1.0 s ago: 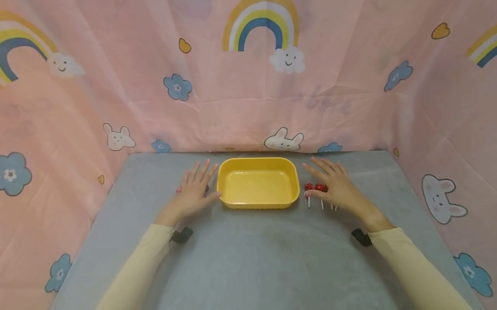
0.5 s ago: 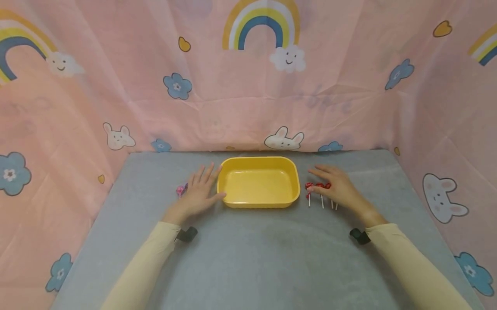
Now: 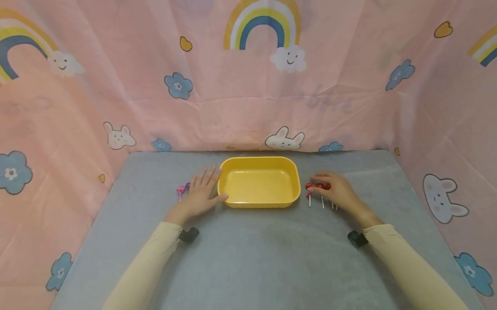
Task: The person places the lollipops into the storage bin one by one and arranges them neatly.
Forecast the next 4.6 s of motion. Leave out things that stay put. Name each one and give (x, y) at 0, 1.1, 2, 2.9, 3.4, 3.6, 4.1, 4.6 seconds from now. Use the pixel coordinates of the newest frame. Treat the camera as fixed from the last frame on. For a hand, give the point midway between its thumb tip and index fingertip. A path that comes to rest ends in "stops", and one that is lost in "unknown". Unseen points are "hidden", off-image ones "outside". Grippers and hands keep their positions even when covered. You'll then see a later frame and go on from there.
red lollipop with white stick: (309, 190) (309, 191) (311, 182) (305, 174) (296, 170) (294, 169) (285, 166) (280, 165)
right hand: (316, 183) (317, 186) (319, 176) (312, 168) (303, 163) (300, 163) (292, 160) (286, 159)

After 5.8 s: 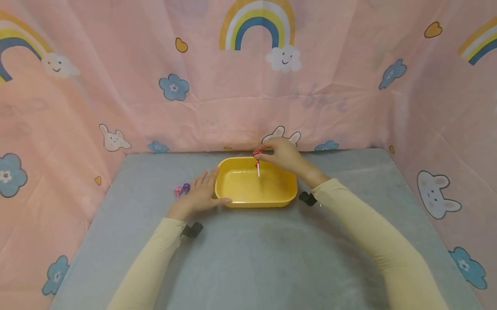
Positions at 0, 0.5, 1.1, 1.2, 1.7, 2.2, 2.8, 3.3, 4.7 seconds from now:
red lollipop with white stick: (257, 161) (248, 162) (238, 165) (237, 165) (231, 168) (228, 172) (227, 176) (227, 179) (228, 184)
right hand: (263, 156) (254, 158) (244, 160) (243, 161) (238, 163) (235, 166) (234, 169) (234, 172) (235, 178)

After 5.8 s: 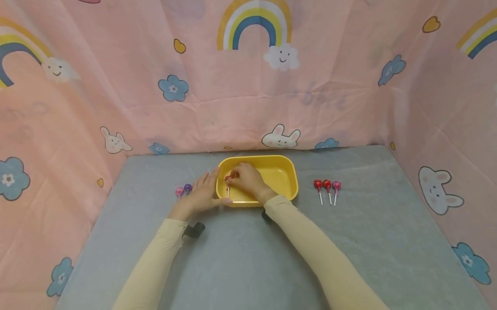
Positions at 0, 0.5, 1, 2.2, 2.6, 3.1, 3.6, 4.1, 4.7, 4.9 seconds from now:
right hand: (236, 180) (236, 179) (236, 179) (243, 173) (249, 172) (263, 170) (284, 169) (301, 171) (317, 172) (320, 173)

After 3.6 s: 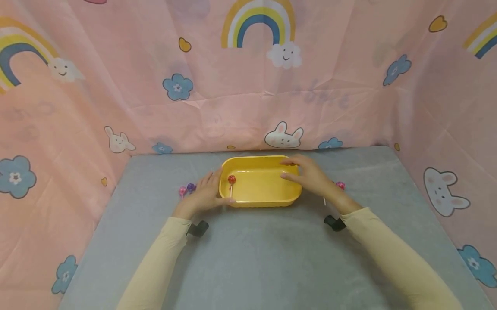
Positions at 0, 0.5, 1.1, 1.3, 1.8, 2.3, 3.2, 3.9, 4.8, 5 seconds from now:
right hand: (287, 170) (304, 171) (321, 172) (323, 174) (326, 178) stops

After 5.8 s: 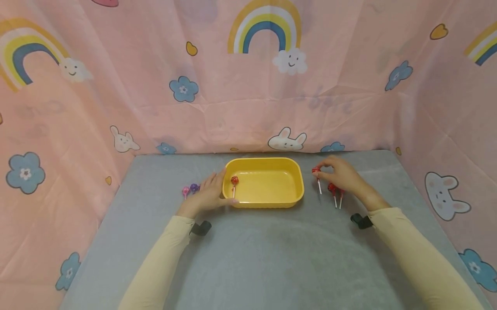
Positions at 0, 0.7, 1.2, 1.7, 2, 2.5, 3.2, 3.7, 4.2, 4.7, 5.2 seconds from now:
red lollipop with white stick: (318, 177) (304, 172) (296, 169) (287, 168) (282, 167) (272, 165) (255, 170) (247, 173) (242, 176) (240, 179) (241, 182)
right hand: (321, 171) (308, 166) (299, 165) (290, 163) (286, 161) (276, 160) (259, 165) (252, 168) (248, 171) (247, 173) (248, 175)

